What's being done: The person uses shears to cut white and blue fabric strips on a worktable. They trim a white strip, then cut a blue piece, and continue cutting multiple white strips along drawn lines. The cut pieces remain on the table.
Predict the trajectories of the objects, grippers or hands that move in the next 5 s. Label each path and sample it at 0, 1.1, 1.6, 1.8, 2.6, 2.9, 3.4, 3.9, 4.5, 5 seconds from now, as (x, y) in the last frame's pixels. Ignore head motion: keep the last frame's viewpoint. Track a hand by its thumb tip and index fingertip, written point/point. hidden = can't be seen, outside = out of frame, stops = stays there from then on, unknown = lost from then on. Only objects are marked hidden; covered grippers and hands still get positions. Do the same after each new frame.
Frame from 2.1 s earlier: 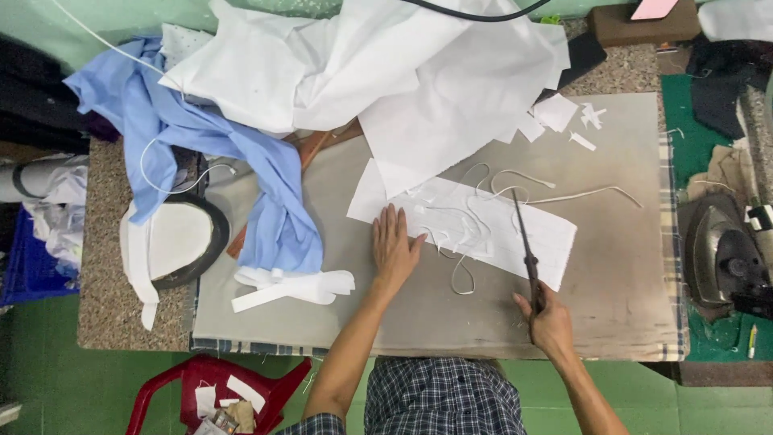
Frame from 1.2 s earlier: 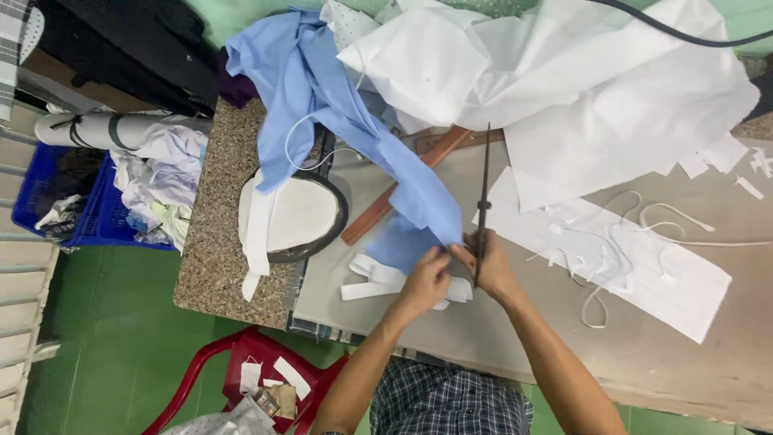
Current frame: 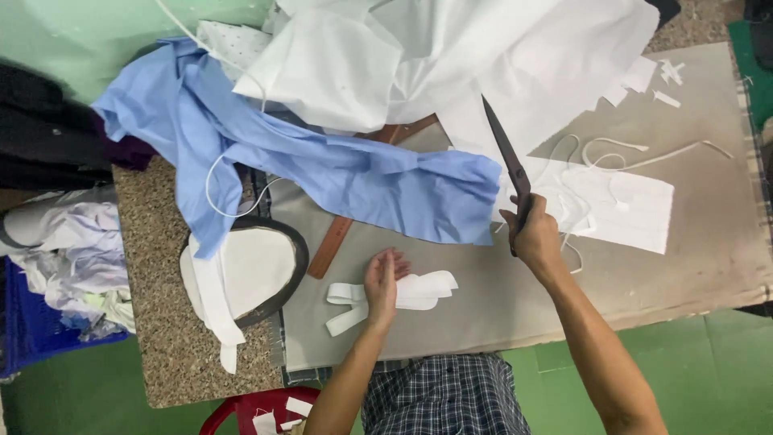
large dark tailor's shears: (518, 179) (512, 227) (487, 277) (491, 288) (450, 338) (441, 354) (436, 311) (440, 286) (442, 255) (443, 226)
large blue fabric piece: (290, 157) (317, 154) (303, 168) (305, 165) (299, 163) (302, 153) stops
left hand: (389, 254)/(393, 251) (373, 228)/(372, 227) (391, 258)/(397, 233) (418, 217)/(420, 186) (416, 156)/(408, 152) (425, 210)/(426, 184) (424, 229)/(427, 199) (423, 229)/(420, 195) stops
right hand: (500, 213)/(525, 204) (472, 254)/(498, 250) (451, 296)/(471, 298) (456, 310)/(474, 312) (434, 373)/(438, 366) (431, 393)/(429, 395) (424, 348)/(421, 341) (427, 322)/(428, 323) (433, 277)/(431, 296) (434, 245)/(434, 269)

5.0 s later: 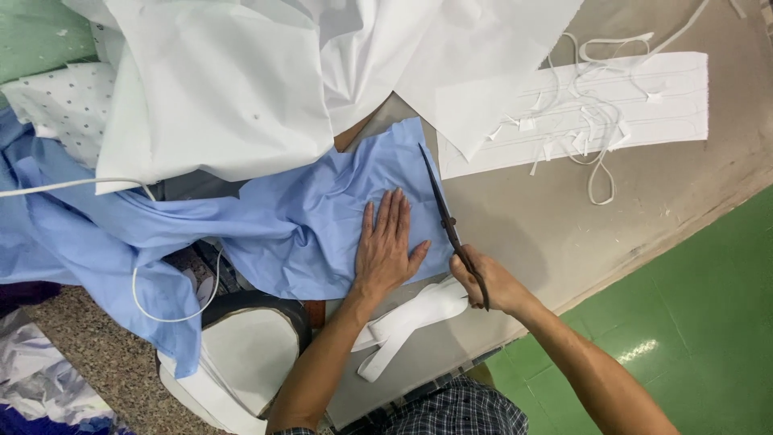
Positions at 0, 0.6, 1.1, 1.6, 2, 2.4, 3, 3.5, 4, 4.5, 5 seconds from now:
large dark tailor's shears: (448, 224) (437, 196) (493, 311) (466, 322) (466, 317) (453, 282) (444, 241) (432, 198) (490, 235) (530, 267) (576, 268)
large blue fabric piece: (236, 220) (236, 220) (236, 220) (236, 220) (236, 220) (236, 220) (236, 220) (236, 220) (197, 224) (87, 243) (26, 218)
left hand: (430, 241)/(407, 198) (432, 243)/(406, 199) (427, 239)/(420, 206) (424, 239)/(421, 205) (425, 238)/(412, 201) (423, 240)/(403, 201) (424, 246)/(397, 203) (425, 246)/(398, 203) (386, 261)/(376, 261) (33, 202)/outside outside
right hand: (448, 254)/(454, 274) (433, 226)/(445, 247) (508, 363)/(491, 357) (472, 374)/(466, 364) (469, 362)/(468, 364) (452, 319)/(454, 328) (445, 278)/(452, 291) (432, 226)/(441, 241) (489, 272)/(490, 287) (529, 315)/(521, 310) (567, 314)/(556, 314)

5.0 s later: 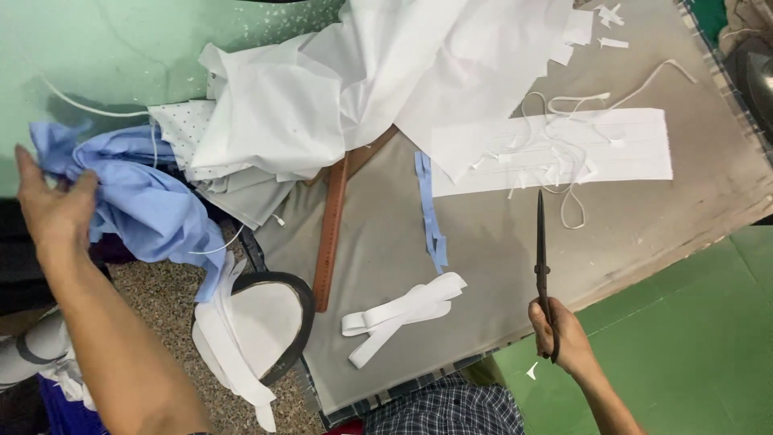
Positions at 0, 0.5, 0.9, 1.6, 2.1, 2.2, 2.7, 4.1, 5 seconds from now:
large dark tailor's shears: (541, 271) (587, 231) (661, 204) (727, 88) (750, 87) (752, 91) (587, 209) (588, 215) (756, 154)
large blue fabric piece: (139, 193) (162, 213) (162, 213) (162, 213) (162, 213) (162, 213) (162, 213) (162, 213) hidden
narrow blue fabric strips: (430, 211) (427, 193) (357, 242) (356, 251) stops
white fabric panel with drawn lines: (552, 151) (552, 151) (552, 151) (580, 146) outside outside (434, 202) (496, 208) (508, 226)
left hand: (89, 171)/(17, 147) (437, 233)/(428, 236) (348, 252)/(330, 253) (519, 153)/(511, 171) outside outside (478, 278)/(482, 277) (518, 228)/(489, 206) (763, 201)/(717, 179)
right hand: (529, 307)/(527, 316) (589, 274)/(592, 274) (665, 248)/(667, 241) (733, 129)/(746, 109) (756, 125)/(763, 107) (757, 131)/(770, 108) (610, 222)/(596, 205) (644, 244)/(620, 218) outside/(765, 184)

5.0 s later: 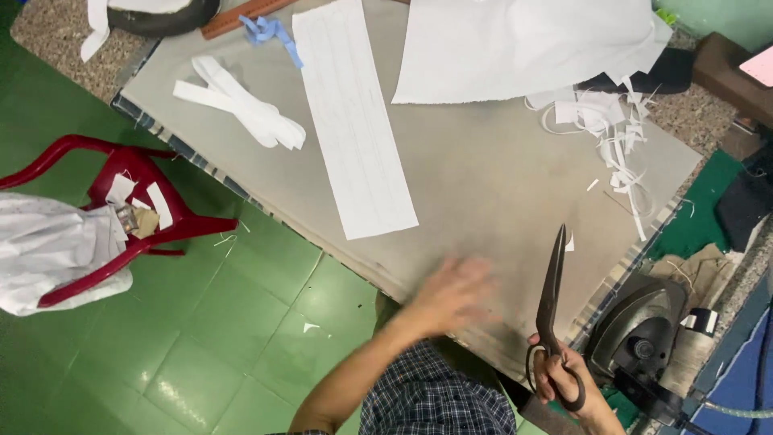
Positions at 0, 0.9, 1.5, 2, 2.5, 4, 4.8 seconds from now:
large dark tailor's shears: (547, 314) (506, 351) (456, 324) (449, 321) (451, 320) (464, 317) (447, 296)
white fabric panel with drawn lines: (354, 121) (397, 173) (415, 184) stops
left hand: (494, 320)/(501, 283) (423, 245)/(404, 212) (411, 287)/(418, 287) (415, 288)/(421, 293) (416, 277)/(422, 284) (417, 280)/(423, 284) (388, 227)/(374, 202)
right hand: (549, 353)/(525, 339) (514, 388)/(512, 382) (470, 362)/(455, 362) (460, 355)/(445, 356) (453, 358)/(448, 348) (474, 351)/(471, 356) (453, 333)/(453, 331)

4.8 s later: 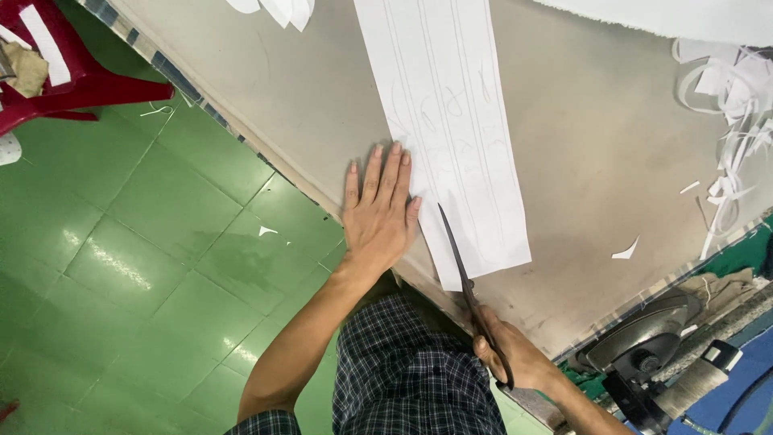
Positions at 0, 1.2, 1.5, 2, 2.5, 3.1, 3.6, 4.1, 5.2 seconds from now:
large dark tailor's shears: (467, 286) (453, 246) (455, 249) (440, 207) (439, 199) (425, 161) (413, 124) (414, 119) (409, 63)
left hand: (421, 197)/(406, 153) (420, 194)/(407, 151) (406, 172)/(390, 126) (392, 104)/(378, 52) (392, 100)/(379, 49) (381, 82)/(366, 29) outside outside outside
right hand: (473, 342)/(464, 325) (452, 294)/(460, 304) (458, 301)/(455, 302) (438, 258)/(436, 262) (441, 247)/(439, 257) (421, 204)/(425, 227) (406, 170)/(416, 191) (408, 160)/(412, 185) (399, 106)/(415, 133)

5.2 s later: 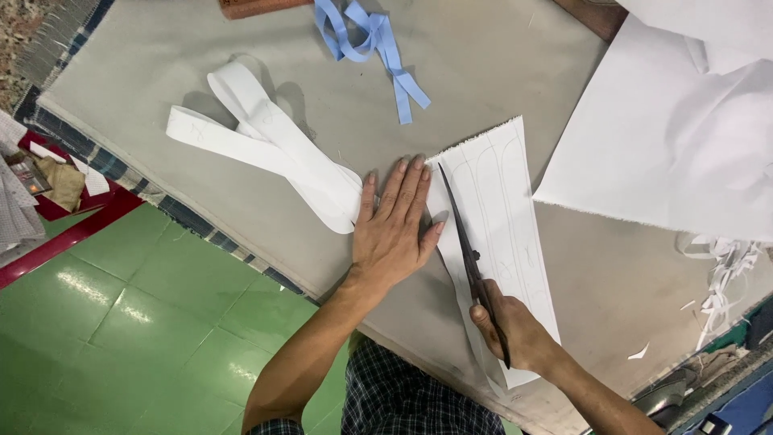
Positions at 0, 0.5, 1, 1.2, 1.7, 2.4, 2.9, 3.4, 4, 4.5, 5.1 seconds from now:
large dark tailor's shears: (471, 257) (479, 256) (477, 242) (484, 251) (585, 373) outside outside (502, 429) (504, 426) (509, 423) (509, 406)
left hand: (444, 220)/(428, 168) (445, 219)/(429, 168) (447, 225)/(430, 171) (457, 235)/(430, 173) (524, 289)/(514, 246) (500, 428)/outside (489, 395)/(491, 401) (489, 397)/(489, 395) (489, 395)/(490, 396) (491, 399)/(493, 398) (496, 414)/(482, 434)
right hand: (472, 306)/(480, 313) (484, 303)/(488, 310) (484, 285)/(493, 299) (486, 300)/(490, 298) (575, 424)/(561, 403) outside outside outside outside outside outside

